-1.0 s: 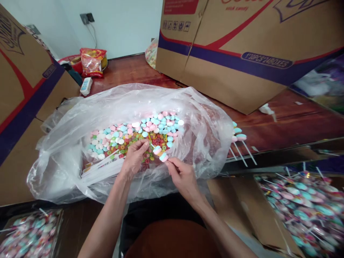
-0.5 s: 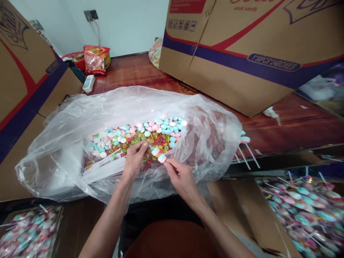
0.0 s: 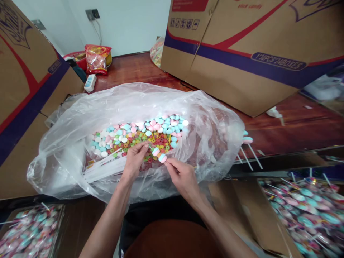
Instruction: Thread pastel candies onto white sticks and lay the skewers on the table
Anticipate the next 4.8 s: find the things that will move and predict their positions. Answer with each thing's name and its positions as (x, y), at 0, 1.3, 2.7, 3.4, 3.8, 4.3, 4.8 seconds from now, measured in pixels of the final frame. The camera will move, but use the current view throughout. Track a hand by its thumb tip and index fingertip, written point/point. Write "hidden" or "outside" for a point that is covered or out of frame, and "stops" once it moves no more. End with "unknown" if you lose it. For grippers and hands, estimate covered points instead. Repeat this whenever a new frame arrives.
candy skewer on white stick: (161, 157) (168, 151) (172, 150) (161, 155) stops
green ring candy: (149, 145) (161, 142) (167, 140) (153, 147) (152, 147) (153, 146) hidden
pink and white candy: hidden hidden hidden (146, 141) (147, 141) (150, 142) (155, 146)
left hand: (151, 144)/(152, 143) (153, 128)/(155, 125) (157, 138)/(163, 132) (150, 143)/(148, 137) (147, 142)/(148, 137) (149, 145)/(152, 140) (153, 147)/(155, 142)
right hand: (167, 162)/(164, 168) (171, 157)/(169, 164) (174, 158)/(171, 165) (165, 160)/(163, 166) (163, 160)/(162, 166) (162, 159)/(161, 166) (162, 157)/(160, 165)

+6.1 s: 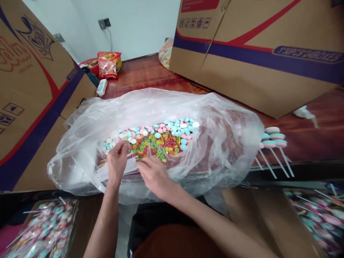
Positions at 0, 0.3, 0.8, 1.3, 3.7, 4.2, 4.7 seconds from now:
bundle of white sticks: (123, 166) (123, 166) (118, 165) (111, 175) (108, 180) (115, 179) (108, 182)
left hand: (127, 144)/(129, 142) (119, 150)/(121, 148) (104, 164)/(110, 160) (111, 164)/(115, 165) unknown
right hand: (141, 165)/(138, 168) (130, 169)/(129, 170) (118, 171)/(112, 165) (122, 174)/(114, 168) (121, 180)/(117, 181) (122, 179)/(117, 179) (125, 180)/(119, 180)

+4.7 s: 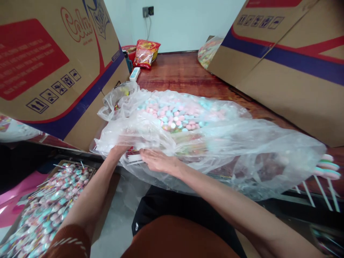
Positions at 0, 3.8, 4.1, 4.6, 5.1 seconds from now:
large clear plastic bag: (196, 143) (185, 126) (195, 124) stops
bundle of white sticks: (141, 156) (229, 102) (227, 132) (224, 135) (247, 137)
left hand: (136, 138)/(138, 137) (170, 101)/(171, 99) (202, 138)/(210, 139) (212, 152)/(218, 145) (210, 146)/(214, 146)
right hand: (148, 161)/(142, 159) (228, 108)/(223, 103) (229, 138)/(224, 134) (226, 140)/(224, 137) (237, 137)/(232, 135)

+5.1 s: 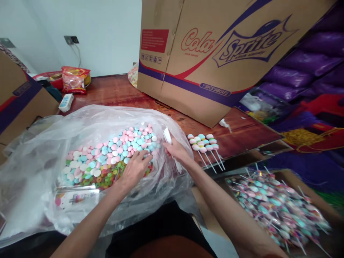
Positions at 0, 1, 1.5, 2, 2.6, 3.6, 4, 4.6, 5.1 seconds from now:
bundle of white sticks: (170, 142) (170, 153) (173, 159) stops
white skewer stick: hidden hidden (151, 166) (149, 167) (144, 171) (154, 168) (155, 169) (149, 170) (145, 171)
blue pastel candy: hidden (139, 167) (139, 156) (137, 160) (136, 164) (153, 166) (154, 167) (148, 168) (144, 169)
left hand: (148, 162)/(152, 159) (138, 169)/(140, 164) (138, 159)/(141, 156) (139, 163)/(140, 158) (138, 167)/(137, 160) (140, 164)/(143, 159) (144, 161)/(146, 160) (142, 160)/(142, 161) (136, 162)/(138, 161)
right hand: (165, 144)/(163, 143) (171, 151)/(171, 149) (154, 166)/(151, 171) (152, 170)/(147, 172) (148, 173)/(144, 179) (158, 170)/(157, 177) (159, 171)/(158, 177) (155, 173)/(150, 178) (150, 173)/(146, 179)

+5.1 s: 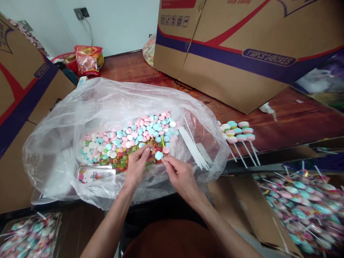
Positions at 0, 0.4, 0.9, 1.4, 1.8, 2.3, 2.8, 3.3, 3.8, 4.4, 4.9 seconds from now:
white skewer stick: (161, 158) (160, 158) (165, 155) (179, 153) (179, 153) (175, 155) (164, 159) (163, 159) (159, 157) (173, 156) (171, 156)
blue pastel candy: (159, 156) (158, 157) (164, 153) (178, 151) (179, 152) (174, 154) (163, 158) (162, 158) (158, 155) (172, 155) (171, 156)
orange ring candy: (151, 150) (153, 153) (161, 150) (175, 148) (176, 149) (170, 150) (160, 155) (158, 155) hidden hidden hidden
blue and pink pastel candy: hidden hidden hidden hidden hidden (159, 148) (150, 146) (151, 147) (154, 150) (166, 150) (165, 149)
left hand: (151, 148)/(153, 146) (154, 152)/(155, 151) (143, 146)/(147, 144) (156, 150)/(159, 145) (165, 152)/(170, 148) (162, 151)/(162, 145) (151, 147)/(149, 143) (152, 149)/(152, 144) (153, 152)/(156, 147) (150, 145)/(154, 139) (153, 141)/(155, 141)
right hand: (166, 160)/(162, 165) (166, 162)/(162, 168) (167, 158)/(166, 165) (181, 157)/(179, 165) (181, 157)/(179, 164) (178, 161)/(174, 159) (168, 163)/(163, 165) (167, 163)/(163, 169) (162, 160)/(161, 168) (175, 159)/(175, 168) (174, 160)/(173, 167)

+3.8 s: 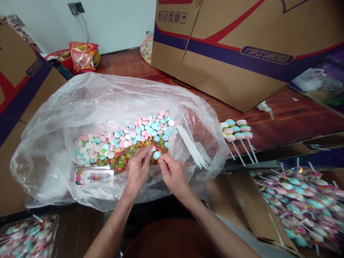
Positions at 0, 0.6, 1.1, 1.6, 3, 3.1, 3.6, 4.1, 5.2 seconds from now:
white skewer stick: (158, 156) (171, 155) (170, 156) (167, 157) (171, 158) (171, 158) (166, 158) (164, 159) (168, 157)
blue pastel candy: (157, 155) (171, 155) (169, 155) (166, 156) (171, 158) (170, 157) (166, 157) (164, 158) (167, 156)
blue and pink pastel candy: (153, 149) (165, 149) (163, 149) (160, 151) (164, 151) (164, 151) (159, 150) (157, 153) (161, 149)
yellow-orange ring candy: hidden hidden hidden hidden (152, 138) (153, 140) (150, 143) (151, 148) (159, 145)
left hand: (152, 152)/(155, 146) (148, 144)/(152, 138) (151, 140)/(153, 141) (150, 144)/(149, 143) (154, 138)/(154, 136) (153, 141)/(153, 138) (151, 143)/(152, 141) (152, 145)/(152, 143) (149, 132)/(153, 128)
right hand: (161, 159)/(160, 168) (174, 158)/(174, 167) (173, 159)/(172, 167) (170, 160)/(171, 170) (176, 162)/(174, 168) (175, 162)/(173, 168) (170, 161)/(169, 170) stops

